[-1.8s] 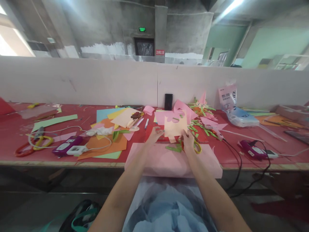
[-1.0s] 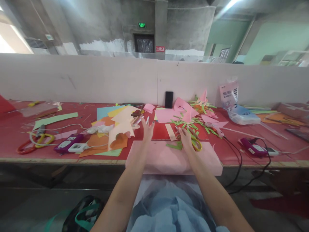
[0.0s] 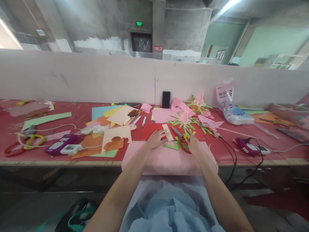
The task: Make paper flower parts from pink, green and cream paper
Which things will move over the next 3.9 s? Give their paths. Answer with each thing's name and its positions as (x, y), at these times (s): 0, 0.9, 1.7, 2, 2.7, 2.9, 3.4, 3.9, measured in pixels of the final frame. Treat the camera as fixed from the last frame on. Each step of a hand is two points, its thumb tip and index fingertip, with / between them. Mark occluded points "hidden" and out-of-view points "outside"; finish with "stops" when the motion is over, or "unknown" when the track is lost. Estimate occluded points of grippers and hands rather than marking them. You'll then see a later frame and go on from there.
cream paper strip: (168, 132) (167, 133) (166, 128) (166, 126) (168, 126) (168, 123) (170, 125) (183, 124)
yellow-handled scissors: (182, 139) (211, 138) (208, 138) stops
pale pink pen: hidden hidden (188, 131) (184, 132) (184, 133) (185, 132) (178, 132) (188, 132)
left hand: (168, 140)/(169, 135) (169, 143)/(169, 134) (162, 130)/(163, 132) (157, 125)/(157, 127) (157, 126)/(155, 127) stops
right hand: (187, 139)/(186, 140) (195, 132)/(197, 134) (183, 125)/(183, 124) (180, 126)/(179, 126) (178, 128)/(179, 129) (179, 127)/(180, 127) (176, 130)/(177, 124) (185, 126)/(184, 130)

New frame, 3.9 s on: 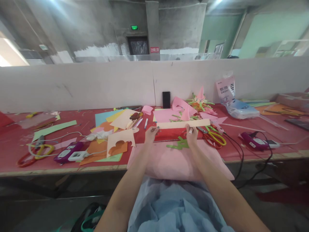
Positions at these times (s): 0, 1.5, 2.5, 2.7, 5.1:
cream paper strip: (183, 124) (168, 129) (171, 131) (171, 130) (165, 132)
pale pink pen: (191, 130) (178, 135) (183, 131) (183, 131) (179, 134)
right hand: (187, 124)/(187, 128) (173, 133)/(174, 125) (180, 128)/(183, 128) (181, 129)/(182, 128) (175, 133)/(179, 132)

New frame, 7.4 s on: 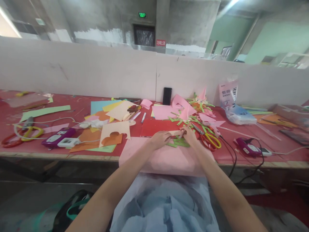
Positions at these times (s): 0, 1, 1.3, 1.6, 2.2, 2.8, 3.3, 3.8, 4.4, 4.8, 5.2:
pale pink pen: (184, 132) (184, 135) (185, 136) (185, 136) (179, 141) (184, 133) (175, 126) stops
left hand: (170, 139)/(172, 137) (168, 143)/(167, 136) (168, 143)/(168, 137) (168, 143)/(168, 137) (168, 143)/(168, 137) (167, 143)/(167, 137) (168, 144)/(167, 137) (167, 143)/(166, 135) stops
right hand: (185, 133)/(181, 130) (185, 134)/(181, 130) (188, 135)/(184, 133) (186, 134)/(184, 132) (181, 139)/(175, 133) (180, 127)/(178, 128) (169, 123)/(169, 126) (165, 124)/(170, 129) stops

